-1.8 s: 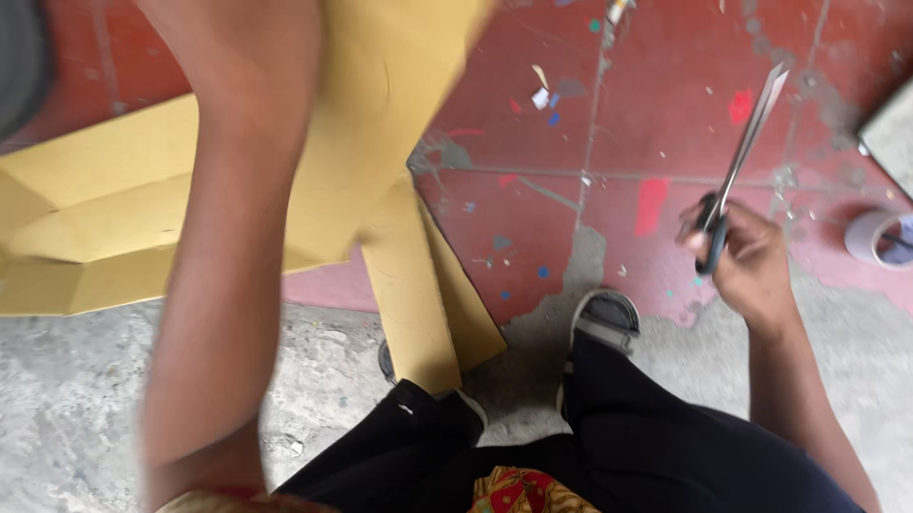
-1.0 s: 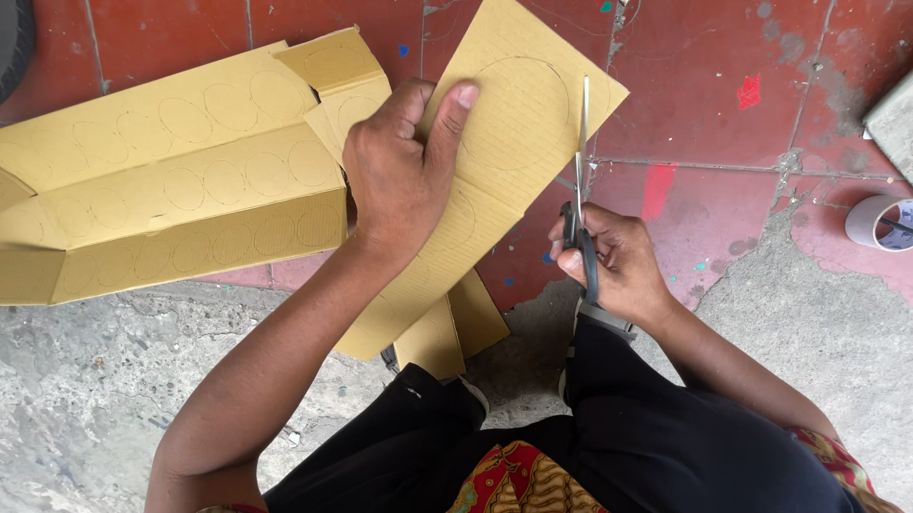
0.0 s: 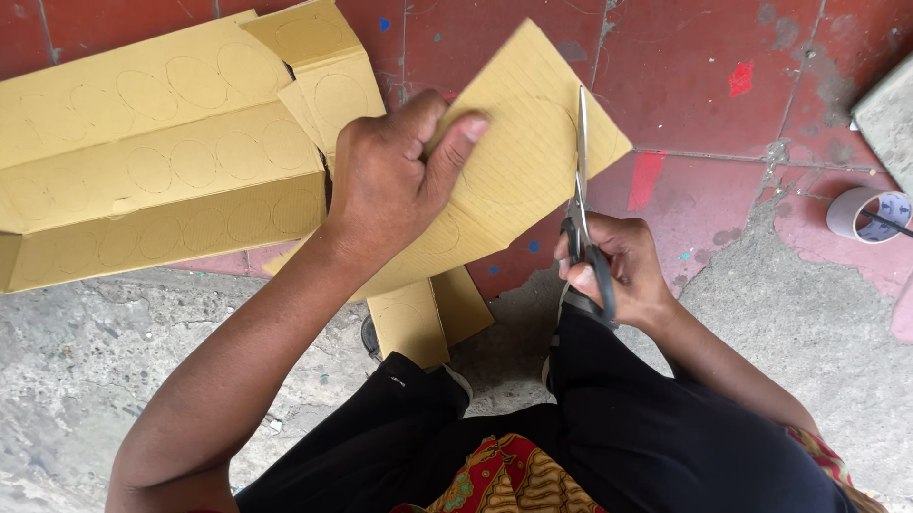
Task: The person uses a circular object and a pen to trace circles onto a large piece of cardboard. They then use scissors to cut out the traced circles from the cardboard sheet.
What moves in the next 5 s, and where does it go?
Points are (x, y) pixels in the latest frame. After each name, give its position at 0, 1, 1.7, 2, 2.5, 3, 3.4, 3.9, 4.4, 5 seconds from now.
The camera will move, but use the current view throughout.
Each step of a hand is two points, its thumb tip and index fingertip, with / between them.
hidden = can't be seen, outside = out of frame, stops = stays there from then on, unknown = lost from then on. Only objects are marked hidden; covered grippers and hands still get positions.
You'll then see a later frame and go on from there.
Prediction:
black-handled scissors: (581, 211) (586, 222) (605, 190) (606, 201) (596, 206) (600, 200) (605, 200) (613, 197) stops
long cardboard strip with traced circles: (471, 200) (424, 214) (435, 122) (443, 102) (439, 91) (405, 98) (448, 89) (517, 75) (526, 68) (561, 64)
left hand: (483, 119)/(457, 133) (506, 142)/(453, 156) (599, 278)/(563, 297) (506, 133)/(523, 124) (493, 116)/(494, 109) (492, 127)/(499, 123) (501, 115)/(507, 115) (529, 86)/(530, 86) (534, 83)/(536, 80) (555, 83)/(554, 80)
right hand: (568, 268)/(567, 257) (568, 267)/(577, 258) (597, 229)/(586, 245) (598, 247)/(586, 259) (586, 258)/(567, 253) (572, 248)/(571, 249) (579, 251)/(582, 250) (587, 254)/(583, 251) (585, 259)/(586, 249) (578, 258)/(591, 254)

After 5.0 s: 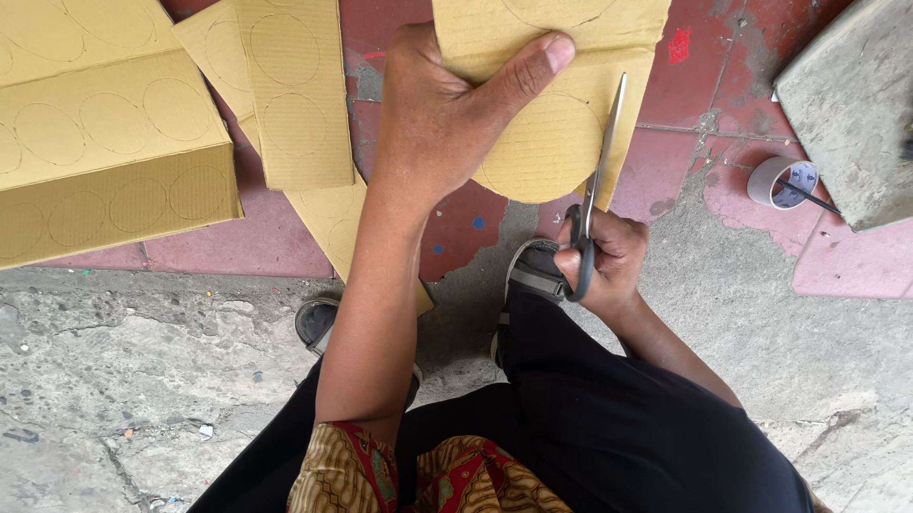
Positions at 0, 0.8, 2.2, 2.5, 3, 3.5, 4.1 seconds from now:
long cardboard strip with traced circles: (556, 36) (616, 44) (651, 51) (685, 57) (715, 74) (715, 102) (707, 115)
left hand: (550, 62)/(544, 53) (562, 115)/(556, 105) (570, 124)/(563, 114) (571, 136)/(566, 123) (566, 108)/(567, 109) (564, 120)/(558, 109) (571, 122)/(568, 112)

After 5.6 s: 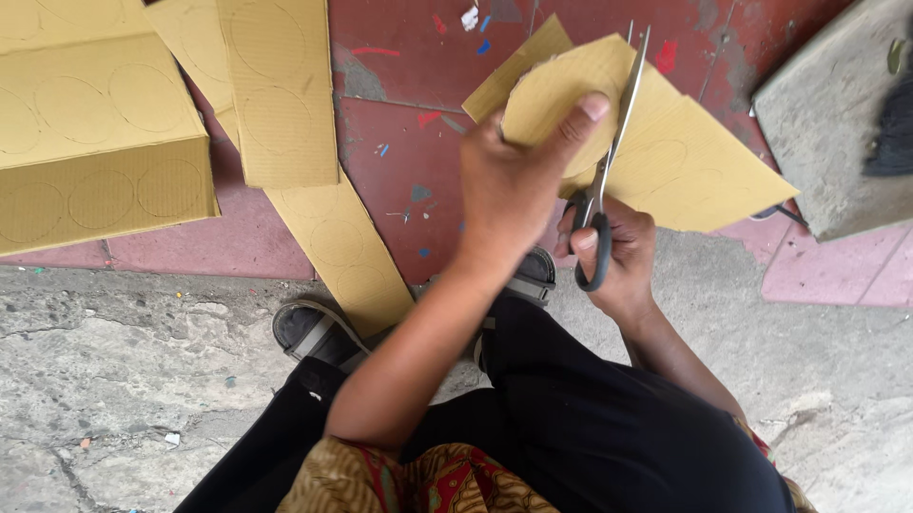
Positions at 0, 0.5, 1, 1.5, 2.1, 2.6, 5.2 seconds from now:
black-handled scissors: (601, 174) (605, 180) (608, 199) (611, 199) (612, 200) (612, 199) (705, 200)
long cardboard strip with traced circles: (671, 150) (659, 159) (644, 159) (586, 22) (647, 14) (602, 45) (495, 63)
small cardboard disc: hidden (560, 118) (567, 135) (571, 142) (573, 146) (566, 153) (526, 187)
left hand: (614, 95)/(601, 90) (596, 132)/(592, 114) (591, 161)/(585, 135) (605, 150)/(595, 130) (614, 159)/(602, 135) (603, 175)/(584, 138) (508, 21)/(473, 9)
right hand: (584, 238)/(566, 235) (584, 254)/(569, 236) (581, 271)/(575, 242) (580, 276)/(574, 244) (577, 273)/(576, 246) (583, 283)/(583, 253) (677, 256)/(655, 242)

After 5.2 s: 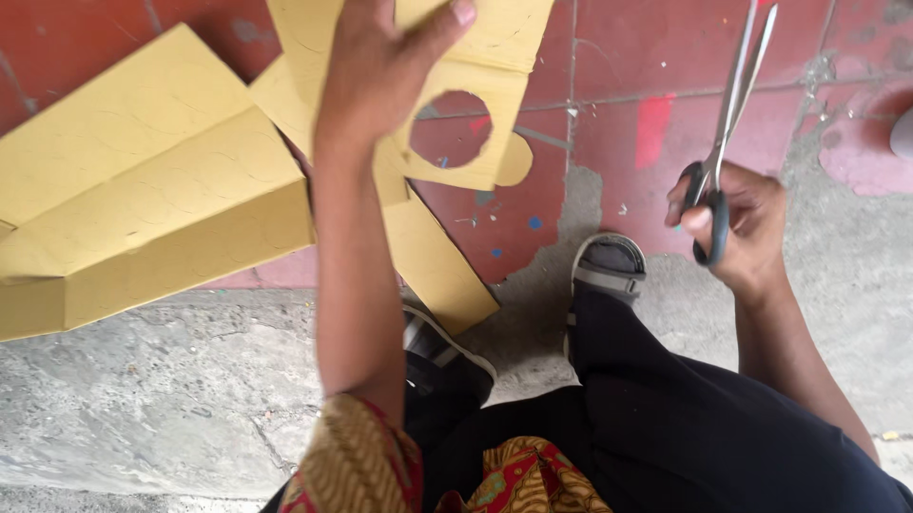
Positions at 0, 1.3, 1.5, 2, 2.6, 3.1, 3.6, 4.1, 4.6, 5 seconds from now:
black-handled scissors: (718, 154) (575, 159) (578, 161) (587, 163) (606, 149) (605, 161) (618, 164) (623, 174) (630, 154) (595, 160)
long cardboard strip with traced circles: (464, 50) (408, 50) (412, 54) (467, 55) (511, 60) (527, 57) (538, 61) (571, 70) (588, 58) (571, 63)
left hand: (459, 10)/(443, 7) (480, 93)/(480, 82) (491, 95)/(490, 83) (524, 103)/(525, 94) (526, 104)/(533, 95) (537, 110)/(541, 100) (540, 129)/(542, 113) (542, 161)/(539, 132) (568, 152)/(545, 140) (525, 132)/(525, 132)
right hand: (684, 215)/(675, 206) (558, 230)/(578, 219) (561, 231)/(578, 225) (561, 230)/(579, 224) (586, 225)/(586, 211) (578, 225)/(587, 215) (587, 230)/(600, 217) (598, 253)/(611, 232) (600, 216)/(604, 219) (577, 231)/(576, 228)

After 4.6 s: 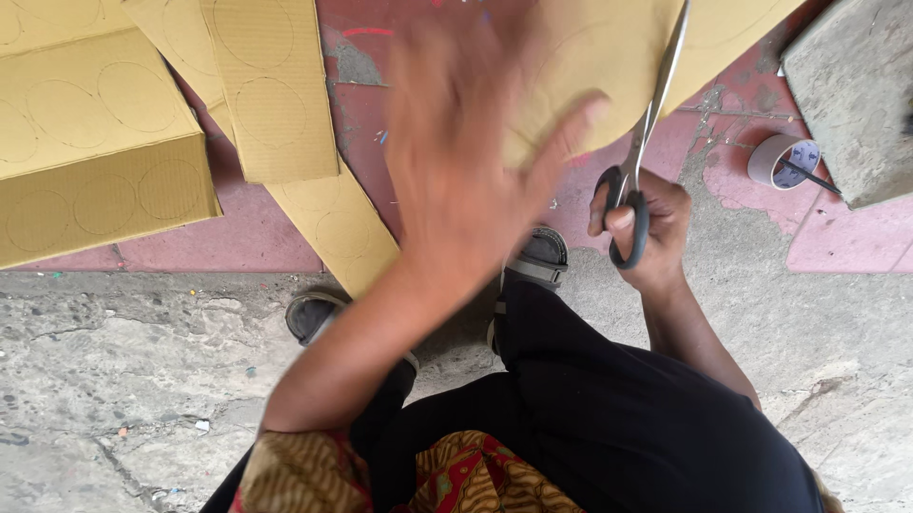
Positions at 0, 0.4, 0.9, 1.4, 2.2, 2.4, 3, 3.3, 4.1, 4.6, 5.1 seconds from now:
black-handled scissors: (635, 154) (604, 159) (601, 161) (599, 157) (607, 159) (601, 162) (608, 159) (606, 160) (596, 159) (600, 161) (609, 163)
long cardboard strip with traced circles: (642, 50) (600, 53) (612, 49) (659, 53) (676, 71) (683, 85) (682, 95) (675, 103) (656, 130) (653, 130) (630, 118)
left hand: (611, 153)/(578, 137) (549, 126)/(536, 124) (547, 124)/(535, 109) (553, 107)/(541, 94) (578, 111)/(570, 97) (580, 114)/(571, 89) (570, 133)/(558, 101) (571, 134)/(559, 99) (566, 98)/(558, 83) (575, 101)/(574, 81) (595, 112)/(590, 90)
right hand: (607, 217)/(600, 218) (589, 234)/(574, 227) (585, 241)/(573, 230) (566, 233)/(566, 225) (581, 234)/(580, 222) (579, 239)/(575, 229) (640, 245)/(572, 235) (648, 243)/(584, 227) (618, 238)/(580, 232) (576, 237)/(575, 217) (585, 240)/(584, 222)

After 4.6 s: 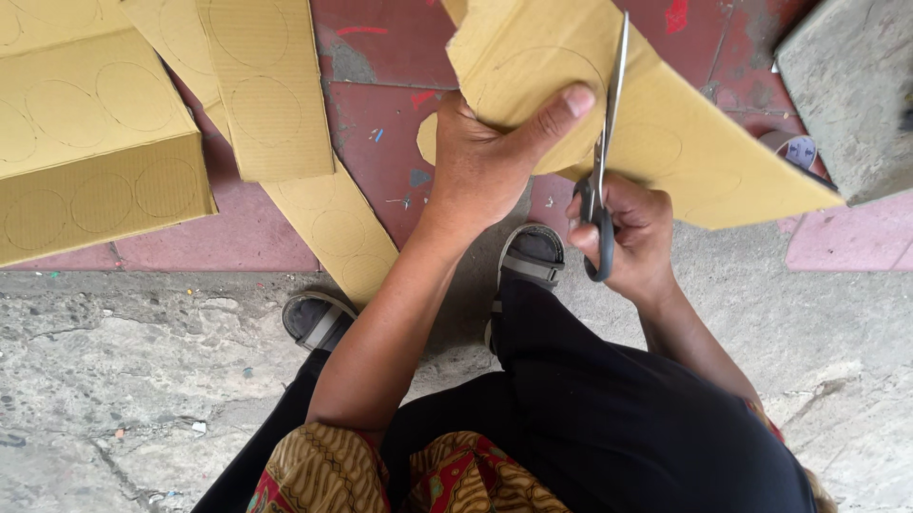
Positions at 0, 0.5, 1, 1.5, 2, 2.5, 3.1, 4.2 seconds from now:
black-handled scissors: (601, 160) (610, 162) (607, 168) (617, 163) (620, 178) (627, 196) (644, 199) (642, 180)
long cardboard strip with traced circles: (656, 128) (634, 116) (604, 65) (628, 49) (676, 51) (716, 90) outside outside
left hand: (581, 98)/(578, 78) (601, 108)/(595, 88) (595, 122)/(593, 116) (606, 119)/(598, 104) (599, 129)/(592, 126) (606, 160)/(587, 149) (631, 150)/(631, 135) (621, 171)/(604, 120)
right hand: (576, 235)/(575, 216) (585, 237)/(583, 221) (577, 239)/(584, 217) (586, 239)/(599, 218) (595, 260)/(591, 224) (599, 280)/(595, 236) (613, 285)/(599, 241) (601, 276)/(600, 229)

